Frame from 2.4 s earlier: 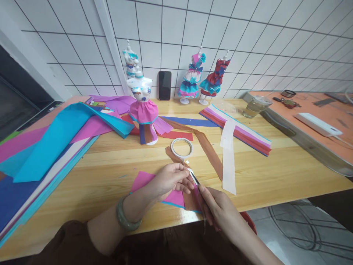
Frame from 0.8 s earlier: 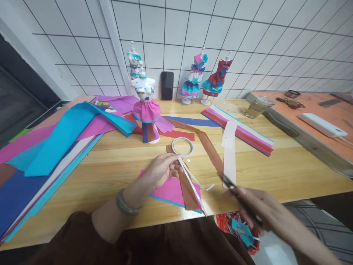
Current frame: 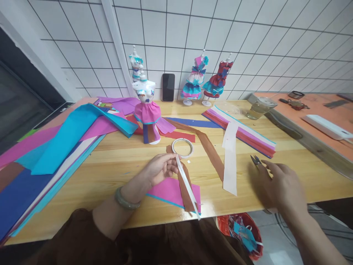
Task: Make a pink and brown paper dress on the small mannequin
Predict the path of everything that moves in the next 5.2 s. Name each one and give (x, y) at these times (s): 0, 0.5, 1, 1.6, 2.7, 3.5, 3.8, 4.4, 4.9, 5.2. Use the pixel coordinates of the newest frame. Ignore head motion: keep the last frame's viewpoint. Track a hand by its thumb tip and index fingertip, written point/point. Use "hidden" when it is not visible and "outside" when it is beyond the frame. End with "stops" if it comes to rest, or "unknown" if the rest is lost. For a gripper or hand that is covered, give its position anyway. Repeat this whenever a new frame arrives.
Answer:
split white tape strip: (188, 185) (186, 189) (185, 179) (185, 171) (187, 174) (188, 178) (185, 172) stops
white tape roll: (182, 148) (180, 147) (181, 135) stops
short brown paper strip: (185, 185) (185, 185) (185, 185) (185, 185) (185, 185) (185, 185) (188, 178) (213, 142) (210, 137) (210, 137)
left hand: (176, 155)/(181, 159) (177, 157)/(182, 161) (176, 153)/(179, 158) (172, 148)/(176, 152) (174, 151)/(178, 155) (177, 153)/(180, 157) (171, 149)/(176, 152) (171, 150)/(176, 152) (173, 152)/(178, 154) (176, 153)/(177, 156)
right hand: (258, 167)/(257, 167) (191, 156)/(184, 152) (190, 142)/(184, 142) (183, 162)/(184, 167) (186, 149)/(185, 151) (179, 154)/(183, 155) (182, 163)/(186, 167) (219, 132)/(218, 133) (186, 165)/(189, 176) (188, 182)/(193, 189)

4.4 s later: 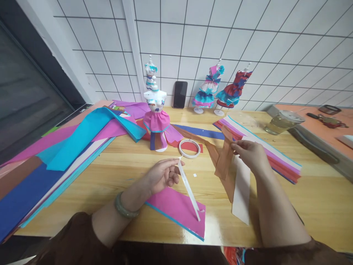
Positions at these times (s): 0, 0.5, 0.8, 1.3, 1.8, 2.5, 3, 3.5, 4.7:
split white tape strip: (189, 189) (190, 192) (192, 190) (197, 191) (202, 196) (202, 195) (201, 177) (204, 172) (203, 177)
left hand: (178, 161)/(182, 164) (180, 163)/(184, 166) (182, 165)/(184, 168) (178, 169)/(183, 169) (183, 172)/(183, 180) (190, 181)/(187, 186) (189, 175)/(185, 184) (187, 176)/(185, 181) (184, 176)/(188, 170)
right hand: (232, 145)/(231, 146) (193, 181)/(195, 193) (193, 202)/(198, 209) (200, 201)/(204, 208) (206, 209)/(205, 214) (205, 205)/(207, 209) (208, 181)/(214, 187) (208, 168)/(211, 175) (210, 168)/(200, 165)

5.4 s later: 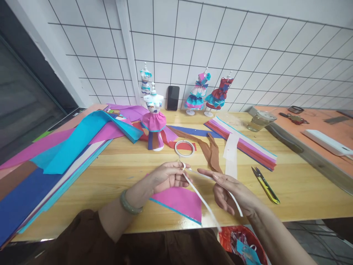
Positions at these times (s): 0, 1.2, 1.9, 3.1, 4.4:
split white tape strip: (203, 190) (184, 201) (183, 203) (188, 200) (208, 204)
left hand: (184, 173)/(189, 168) (189, 186)/(196, 179) (190, 189)/(195, 183) (191, 188)/(197, 179) (192, 174)/(197, 186)
right hand: (212, 175)/(198, 172) (221, 198)/(210, 186) (233, 169)/(223, 174) (199, 169)/(197, 166) (216, 196)/(209, 195)

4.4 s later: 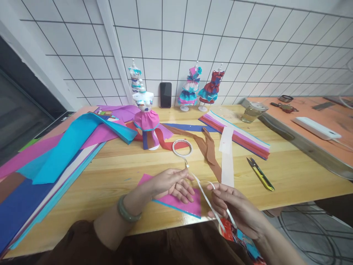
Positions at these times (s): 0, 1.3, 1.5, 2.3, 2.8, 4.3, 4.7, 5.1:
yellow and black thread snips: (260, 174) (260, 174) (260, 174) (260, 172) (243, 195) (207, 220) (210, 225) (210, 224)
split white tape strip: (206, 199) (200, 198) (198, 202) (194, 205) (192, 205) (194, 199) (195, 197) (197, 200)
left hand: (188, 170)/(194, 181) (191, 175)/(188, 177) (190, 175)/(188, 177) stops
right hand: (213, 190)/(207, 190) (213, 209)/(208, 217) (216, 212)/(210, 216) (260, 176)/(260, 175) (239, 186)/(235, 189) (204, 203)/(206, 224) (206, 206)/(208, 226) (207, 208)/(208, 225)

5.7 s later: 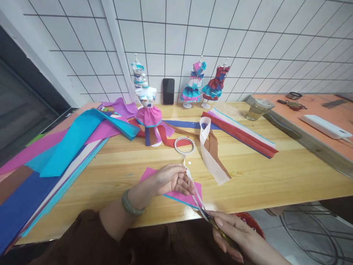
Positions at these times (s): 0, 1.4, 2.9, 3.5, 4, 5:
yellow and black thread snips: (216, 227) (205, 213) (197, 199) (196, 196) stops
split white tape strip: (197, 195) (190, 192) (193, 202) stops
left hand: (187, 171)/(190, 179) (191, 173)/(188, 176) (191, 175)/(191, 177) (193, 173)/(191, 176) stops
right hand: (213, 217)/(202, 219) (201, 195)/(195, 209) (197, 189)/(197, 208) (197, 189)/(197, 205) stops

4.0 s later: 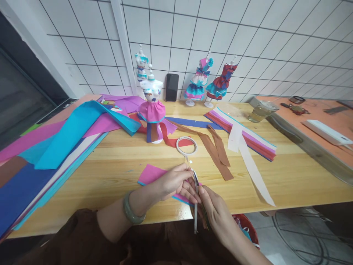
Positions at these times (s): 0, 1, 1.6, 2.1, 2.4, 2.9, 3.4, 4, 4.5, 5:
yellow and black thread snips: (200, 197) (200, 196) (200, 196) (208, 206) (207, 204) (204, 195) (212, 201) (245, 177) (241, 177) (241, 177)
split white tape strip: (196, 202) (196, 203) (196, 203) (191, 200) (191, 199) (186, 199) (188, 195) (187, 191) (186, 192) (186, 197)
left hand: (195, 174)/(195, 177) (196, 175)/(193, 177) (196, 174)/(193, 177) (196, 176)/(192, 178) (194, 173)/(194, 179) (195, 172)/(192, 177) (188, 164)/(186, 169) (187, 162)/(186, 171) (187, 161)/(186, 170) (191, 163)/(190, 172)
right hand: (199, 188)/(199, 205) (199, 188)/(197, 204) (199, 187)/(198, 204) (202, 189)/(200, 208) (203, 188)/(201, 208) (203, 190)/(202, 210) (215, 195)/(213, 217) (241, 176)/(246, 183) (301, 141)/(309, 143) (194, 162)/(199, 178)

